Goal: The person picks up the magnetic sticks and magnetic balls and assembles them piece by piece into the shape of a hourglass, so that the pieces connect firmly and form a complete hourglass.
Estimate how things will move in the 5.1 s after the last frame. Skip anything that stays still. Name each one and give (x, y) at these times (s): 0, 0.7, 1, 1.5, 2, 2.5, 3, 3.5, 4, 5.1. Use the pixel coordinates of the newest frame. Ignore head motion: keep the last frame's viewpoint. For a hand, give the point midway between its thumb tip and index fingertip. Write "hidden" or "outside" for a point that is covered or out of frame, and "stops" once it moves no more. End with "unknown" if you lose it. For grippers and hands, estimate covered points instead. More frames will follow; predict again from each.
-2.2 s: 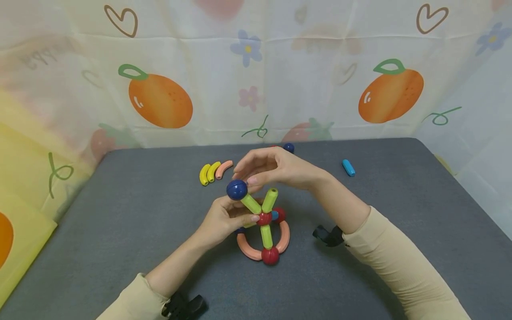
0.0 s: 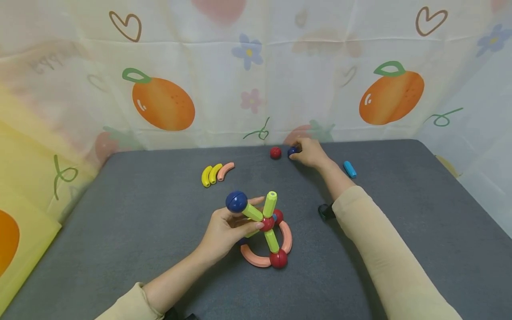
dark blue magnetic ball: (294, 153) (288, 156) (282, 171) (276, 185) stops
yellow curved magnetic stick: (206, 176) (206, 176) (206, 176) (206, 176) (206, 176) (206, 176) (206, 176) (206, 176) (206, 176) (217, 186)
left hand: (258, 211) (247, 202) stops
right hand: (286, 151) (279, 156) (274, 170) (268, 186) (267, 183) (269, 156) (244, 152) (215, 167) (204, 177) (209, 186)

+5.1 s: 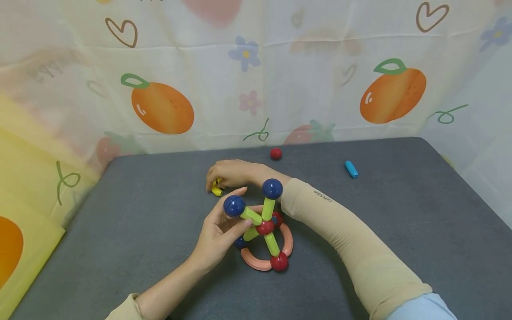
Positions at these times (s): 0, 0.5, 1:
yellow curved magnetic stick: (215, 189) (216, 189) (222, 161)
right hand: (209, 188) (210, 189) (215, 164)

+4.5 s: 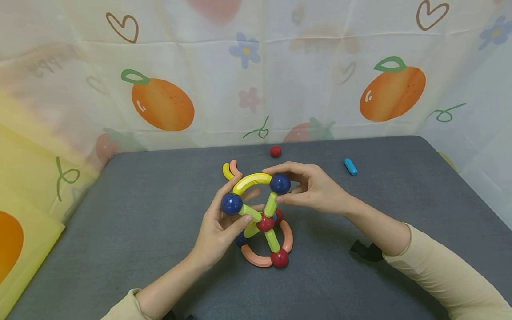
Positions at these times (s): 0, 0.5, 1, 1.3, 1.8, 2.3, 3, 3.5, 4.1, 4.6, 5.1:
dark blue magnetic ball: (280, 184) (275, 181) (276, 180) (275, 180) (276, 181) (268, 175) stops
yellow curved magnetic stick: (251, 180) (247, 180) (247, 179) (247, 179) (247, 180) (241, 177) stops
short light blue magnetic stick: (350, 166) (350, 166) (350, 166) (350, 166) (350, 166) (350, 166) (351, 166) (348, 163) (312, 166) (286, 198) (274, 208)
right hand: (265, 188) (262, 184) (262, 184) (262, 185) (283, 170) (320, 144) (340, 167) (344, 165) (303, 166) (279, 193) (267, 206)

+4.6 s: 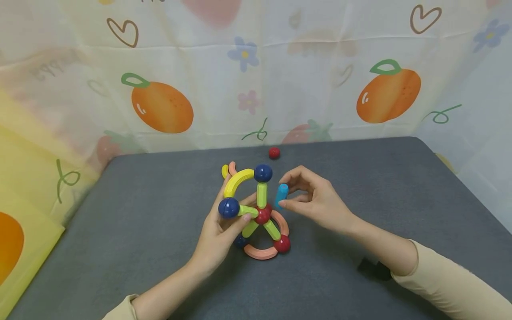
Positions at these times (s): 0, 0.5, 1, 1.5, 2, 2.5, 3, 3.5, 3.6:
short light blue magnetic stick: (281, 196) (269, 206) (269, 213) stops
right hand: (276, 194) (265, 207) (262, 215) (275, 197) (280, 153) (272, 146) (264, 155) (268, 151) (269, 145)

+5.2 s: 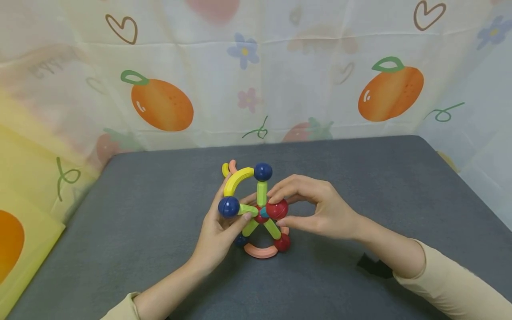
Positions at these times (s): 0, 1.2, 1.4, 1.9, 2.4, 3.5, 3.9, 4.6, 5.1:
pink curved magnetic stick: (233, 165) (233, 165) (233, 165) (233, 165) (232, 166) hidden hidden (285, 169) (288, 177)
red magnetic ball: (277, 209) (270, 198) (270, 198) stops
right hand: (271, 213) (280, 178) (277, 160) (241, 164) (229, 169) (244, 173) (253, 177) (279, 173) (282, 183)

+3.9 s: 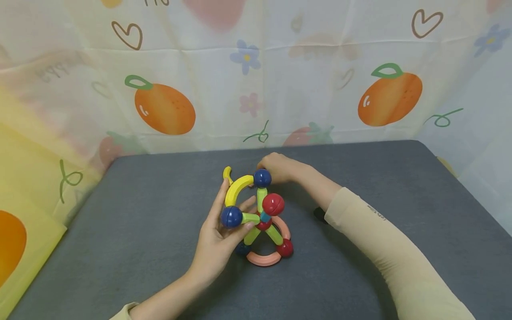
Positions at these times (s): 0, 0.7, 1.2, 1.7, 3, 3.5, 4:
pink curved magnetic stick: hidden (286, 172) (289, 180) (289, 182) (289, 187) stops
right hand: (254, 181) (280, 177) (283, 186) (283, 185) (283, 188) (285, 191) (284, 193)

